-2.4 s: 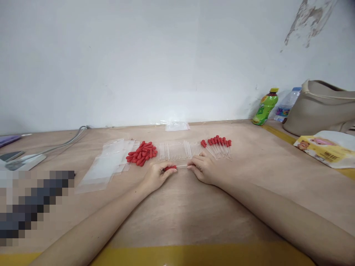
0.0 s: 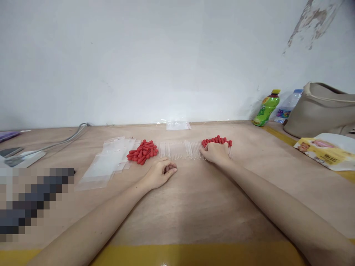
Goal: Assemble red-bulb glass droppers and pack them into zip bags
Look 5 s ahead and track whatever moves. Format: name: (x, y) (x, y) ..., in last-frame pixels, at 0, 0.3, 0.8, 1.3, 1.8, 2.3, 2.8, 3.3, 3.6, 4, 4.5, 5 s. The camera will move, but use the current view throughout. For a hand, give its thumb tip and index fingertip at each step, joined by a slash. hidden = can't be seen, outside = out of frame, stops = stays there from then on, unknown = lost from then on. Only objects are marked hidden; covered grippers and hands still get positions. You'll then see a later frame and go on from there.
red rubber bulb: hidden hidden hidden (160, 147) (176, 163) (174, 160) (175, 165) (172, 164) (172, 165) stops
clear glass dropper tube: hidden (200, 147) (185, 154) (186, 154) (185, 157) (183, 159) (183, 165) (182, 164) (182, 165) stops
left hand: (176, 169)/(177, 169) (173, 165)/(173, 165) (144, 146)/(135, 149) (156, 148)/(153, 150) (177, 166)/(178, 165) (173, 161)/(175, 160) (177, 167)/(178, 167) (176, 167)/(177, 163) (176, 168)/(177, 165) (177, 171)/(179, 168) (177, 170)/(179, 168) (177, 170)/(178, 163)
right hand: (203, 148)/(208, 156) (203, 147)/(207, 154) (190, 157)/(189, 157) (192, 156)/(189, 156) (191, 159)/(188, 158) (188, 162)/(186, 162) (188, 165)/(183, 166) (188, 165)/(185, 164) (188, 164)/(187, 167) (186, 166)/(185, 169) stops

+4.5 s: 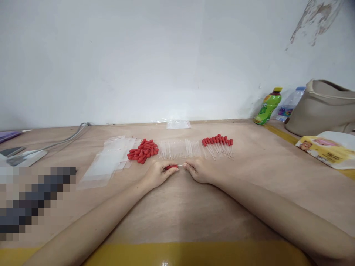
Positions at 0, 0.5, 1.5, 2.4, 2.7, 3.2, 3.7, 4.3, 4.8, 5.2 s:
red rubber bulb: (172, 167) (173, 166) (208, 146) hidden hidden hidden hidden hidden hidden hidden
red rubber bulb: hidden hidden hidden hidden hidden (138, 134) (171, 158) (173, 160) (176, 168) (174, 165)
clear glass dropper tube: hidden hidden hidden (182, 156) (184, 158) (186, 155) (184, 158) (182, 161) (185, 167) (185, 164)
left hand: (178, 169)/(180, 167) (177, 169)/(178, 162) (176, 167)/(176, 164) (153, 146)/(156, 145) (151, 138)/(153, 137) (150, 135)/(148, 135) (176, 160)/(172, 158) (177, 163)/(178, 162) (180, 170)/(181, 169) (179, 168)/(178, 167)
right hand: (185, 165)/(187, 172) (185, 165)/(188, 170) (204, 147)/(209, 153) (191, 159)/(185, 159) (192, 159)/(187, 160) (193, 159)/(189, 159) (192, 161)/(188, 160) (189, 165)/(185, 165) (191, 166)/(187, 167) (191, 164)/(191, 166)

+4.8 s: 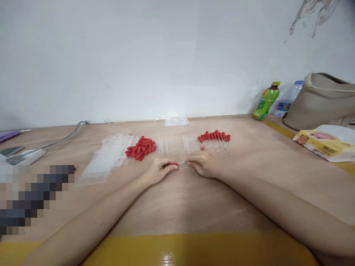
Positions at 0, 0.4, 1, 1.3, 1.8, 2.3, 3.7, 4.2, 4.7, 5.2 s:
red rubber bulb: (174, 164) (171, 161) (171, 165) (171, 164) (211, 128) (207, 133) hidden hidden hidden hidden
clear glass dropper tube: (183, 163) (182, 161) (181, 164) (181, 163) (215, 134) hidden hidden hidden hidden hidden
clear glass dropper tube: hidden hidden hidden hidden hidden hidden (183, 149) (184, 151) (182, 156) (179, 160)
left hand: (177, 166)/(178, 165) (176, 164)/(175, 163) (177, 167)/(177, 166) (177, 166)/(178, 163) (175, 165)/(175, 161) (175, 165)/(176, 162) (146, 137)/(142, 138) (160, 160)/(162, 162) (169, 161)/(171, 161) (172, 162)/(172, 161)
right hand: (188, 162)/(184, 163) (188, 160)/(188, 162) (184, 163)/(185, 167) (183, 162)/(186, 166) (212, 134)/(215, 140) (204, 139)/(207, 142) (191, 154)/(187, 152) (192, 154)/(189, 155) (190, 158)/(188, 158) (187, 162)/(186, 163)

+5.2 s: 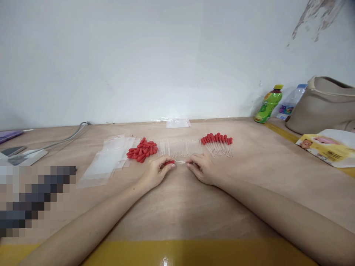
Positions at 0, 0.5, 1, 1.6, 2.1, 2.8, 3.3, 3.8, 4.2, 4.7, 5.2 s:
red rubber bulb: (170, 162) (173, 167) (171, 169) (171, 170) (198, 134) (207, 140) hidden hidden hidden hidden hidden
clear glass dropper tube: (181, 163) (183, 166) (182, 168) (180, 170) (205, 142) hidden hidden hidden hidden hidden hidden
red rubber bulb: hidden hidden hidden hidden hidden hidden hidden hidden hidden (145, 131) (173, 160)
clear glass dropper tube: hidden hidden hidden hidden hidden hidden hidden (189, 151) (185, 157) (187, 155) (183, 160)
left hand: (174, 165)/(174, 164) (176, 170)/(178, 169) (177, 172)/(177, 170) (177, 172)/(180, 170) (172, 164)/(171, 163) (172, 169)/(169, 169) (173, 169)/(169, 172) (168, 160)/(164, 161) (146, 138)/(143, 138) (146, 132)/(145, 133) (176, 163)/(171, 162)
right hand: (189, 165)/(188, 166) (192, 164)/(188, 166) (188, 167)/(188, 170) (183, 166)/(186, 176) (204, 142)/(205, 149) (206, 143)/(211, 149) (205, 148)/(208, 153) (195, 153)/(196, 155) (194, 159)/(188, 155) (195, 158)/(190, 158) (191, 162)/(187, 161)

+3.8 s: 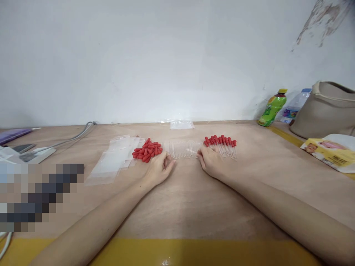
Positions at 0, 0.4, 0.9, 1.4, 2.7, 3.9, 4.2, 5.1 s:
red rubber bulb: hidden hidden (150, 132) (178, 161) (177, 168) (176, 169) (176, 170) (211, 133)
clear glass dropper tube: (194, 152) (190, 158) (192, 157) (188, 161) (187, 166) (187, 168) (187, 168) (217, 140)
left hand: (173, 160)/(169, 162) (151, 138)/(147, 138) (152, 132)/(150, 134) (181, 164)/(176, 162) (183, 169)/(184, 170) (184, 171)/(183, 171) (184, 172)/(184, 172) (181, 171)/(182, 168)
right hand: (200, 154)/(200, 156) (198, 160)/(192, 157) (200, 159)/(194, 159) (196, 163)/(192, 162) (194, 166)/(190, 167) (193, 167)/(193, 171) (191, 167)/(194, 174) (215, 141)/(217, 147)

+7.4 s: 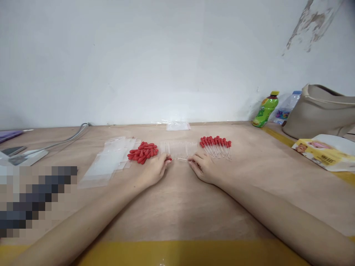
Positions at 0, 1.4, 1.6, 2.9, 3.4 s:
red rubber bulb: (169, 158) (174, 171) (174, 171) (170, 169) (171, 171)
clear glass dropper tube: (183, 160) (183, 168) stops
left hand: (169, 161)/(171, 160) (176, 171)/(178, 172) (176, 171)/(178, 172) (175, 172)/(177, 160) (176, 173)/(179, 161)
right hand: (191, 163)/(188, 162) (191, 164)/(186, 167) (193, 164)/(186, 167) (188, 168)/(187, 171) (185, 169)/(188, 176)

